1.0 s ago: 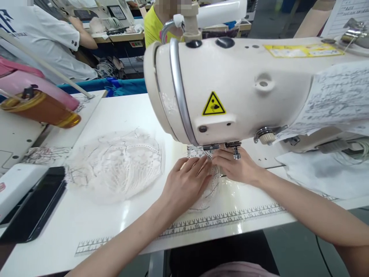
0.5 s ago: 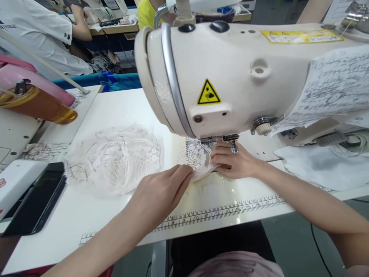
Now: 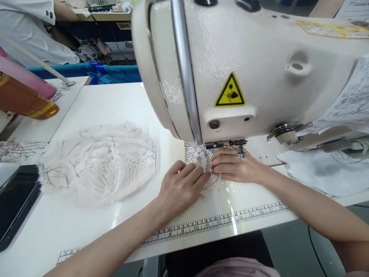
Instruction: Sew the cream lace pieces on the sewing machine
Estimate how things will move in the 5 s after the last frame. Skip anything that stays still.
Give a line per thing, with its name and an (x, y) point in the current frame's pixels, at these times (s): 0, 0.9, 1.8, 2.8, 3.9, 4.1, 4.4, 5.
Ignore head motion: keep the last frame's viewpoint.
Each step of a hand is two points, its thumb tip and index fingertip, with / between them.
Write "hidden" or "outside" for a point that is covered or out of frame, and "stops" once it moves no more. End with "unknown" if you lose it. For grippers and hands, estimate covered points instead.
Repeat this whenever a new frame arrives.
cream lace piece: (199, 163) (197, 160) (193, 156) (191, 152) (190, 150) (189, 149) (189, 149) (187, 148)
left hand: (201, 174)/(209, 176) (206, 179)/(213, 169) (193, 170)/(201, 162) (203, 171)/(208, 155) (196, 165)/(201, 162) (196, 166)/(202, 158) (198, 168)/(204, 153) (203, 168)/(206, 152)
right hand: (217, 171)/(214, 173) (217, 166)/(211, 165) (211, 167)/(203, 171) (218, 159)/(206, 159) (211, 162)/(204, 166) (211, 162)/(204, 167) (214, 161)/(207, 165) (219, 159)/(209, 156)

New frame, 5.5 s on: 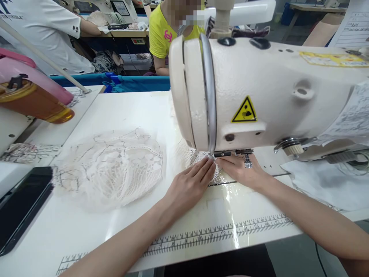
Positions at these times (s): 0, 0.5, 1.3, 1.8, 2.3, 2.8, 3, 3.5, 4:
cream lace piece: (197, 156) (194, 153) (191, 151) (191, 150) (191, 149) (192, 150) (191, 150) (190, 147) (189, 146)
left hand: (208, 177)/(218, 165) (202, 175)/(209, 163) (206, 172)/(208, 160) (209, 171)/(211, 158) (210, 170)/(212, 157) (209, 173)/(212, 160) (209, 171)/(210, 159) (209, 170)/(211, 158) (210, 169)/(208, 155)
right hand: (228, 161)/(215, 161) (219, 169)/(212, 172) (225, 165)/(212, 167) (228, 160)/(217, 159) (222, 158)/(214, 158) (216, 172)/(213, 161) (215, 171)/(212, 160) (215, 170)/(214, 157) (220, 163)/(218, 158)

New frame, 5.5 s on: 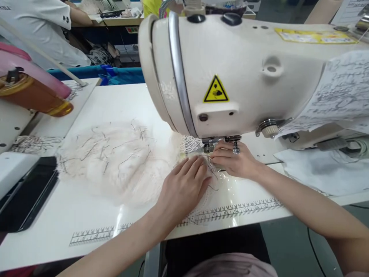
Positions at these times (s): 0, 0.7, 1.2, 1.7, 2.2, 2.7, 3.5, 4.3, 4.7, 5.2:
cream lace piece: (195, 183) (196, 173) (197, 174) (188, 166) (190, 154) (189, 150) (188, 149) (190, 150) (188, 146) (186, 146)
left hand: (210, 177)/(209, 163) (203, 158)/(206, 146) (204, 159)/(207, 146) (185, 202)/(195, 196) (193, 164)/(197, 168) (201, 167)/(209, 153) (201, 169)/(207, 153) (202, 165)/(209, 153) (195, 164)/(204, 153) (195, 164)/(201, 150)
right hand: (223, 155)/(214, 162) (222, 153)/(206, 150) (216, 151)/(206, 152) (224, 154)/(212, 159) (215, 160)/(210, 163) (214, 159)/(206, 166) (214, 160)/(205, 166) (214, 158)/(209, 160) (211, 159)/(203, 163) (211, 159)/(204, 162)

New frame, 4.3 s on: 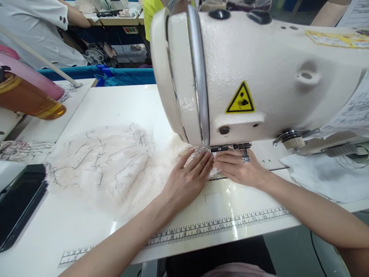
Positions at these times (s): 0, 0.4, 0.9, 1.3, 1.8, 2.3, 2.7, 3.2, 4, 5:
cream lace piece: (195, 156) (193, 152) (191, 152) (190, 152) (190, 150) (188, 148) (190, 148) (190, 153) stops
left hand: (207, 171)/(214, 159) (199, 171)/(209, 158) (200, 170)/(206, 156) (203, 170)/(207, 155) (206, 171)/(209, 154) (205, 168)/(211, 155) (197, 168)/(206, 165) (197, 172)/(202, 170) (199, 176)/(206, 156) (206, 175)/(209, 154)
right hand: (220, 164)/(215, 166) (217, 166)/(208, 169) (216, 165)/(209, 168) (219, 163)/(209, 167) (223, 160)/(213, 160) (223, 156)/(215, 156) (221, 162)/(210, 165) (210, 172)/(207, 176) (208, 177)/(205, 182) (218, 168)/(214, 175)

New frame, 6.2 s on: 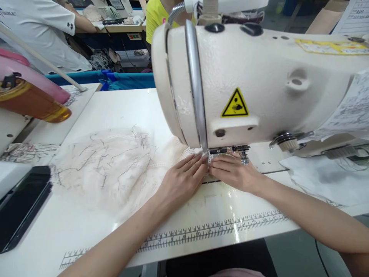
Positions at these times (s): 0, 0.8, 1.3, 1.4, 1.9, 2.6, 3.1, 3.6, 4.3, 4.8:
cream lace piece: (188, 152) (187, 150) (187, 148) (187, 147) (184, 146) (182, 145) (181, 145) (180, 146) (187, 148) (187, 148)
cream lace piece: (110, 169) (110, 169) (110, 169) (110, 169) (110, 169) (110, 169) (110, 169) (110, 169) (121, 180) (58, 182)
left hand: (205, 172)/(208, 168) (203, 169)/(207, 159) (204, 170)/(210, 156) (204, 170)/(211, 156) (205, 168)/(210, 155) (204, 168)/(208, 154) (204, 166)/(207, 151) (204, 167)/(209, 153) (154, 210)/(160, 205) outside
right hand: (217, 169)/(211, 172) (218, 161)/(213, 162) (218, 157)/(210, 154) (219, 155)/(210, 152) (218, 156)/(212, 152) (214, 166)/(209, 158) (212, 168)/(208, 155) (217, 159)/(215, 157) (220, 162)/(217, 162) (221, 160)/(217, 160)

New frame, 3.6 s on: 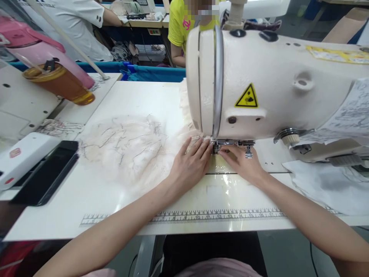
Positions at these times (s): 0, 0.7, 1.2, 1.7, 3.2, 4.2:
cream lace piece: (128, 148) (138, 159) (89, 153) (204, 185) (205, 180) (206, 170)
left hand: (209, 159)/(215, 146) (163, 188)/(167, 186) (16, 131)/(56, 139) (207, 154)/(202, 157) (219, 170)/(221, 156) (217, 162)/(220, 149)
right hand: (222, 152)/(220, 151) (225, 155)/(221, 155) (226, 153)/(222, 154) (233, 148)/(224, 147) (232, 154)/(220, 152) (227, 151)/(219, 146)

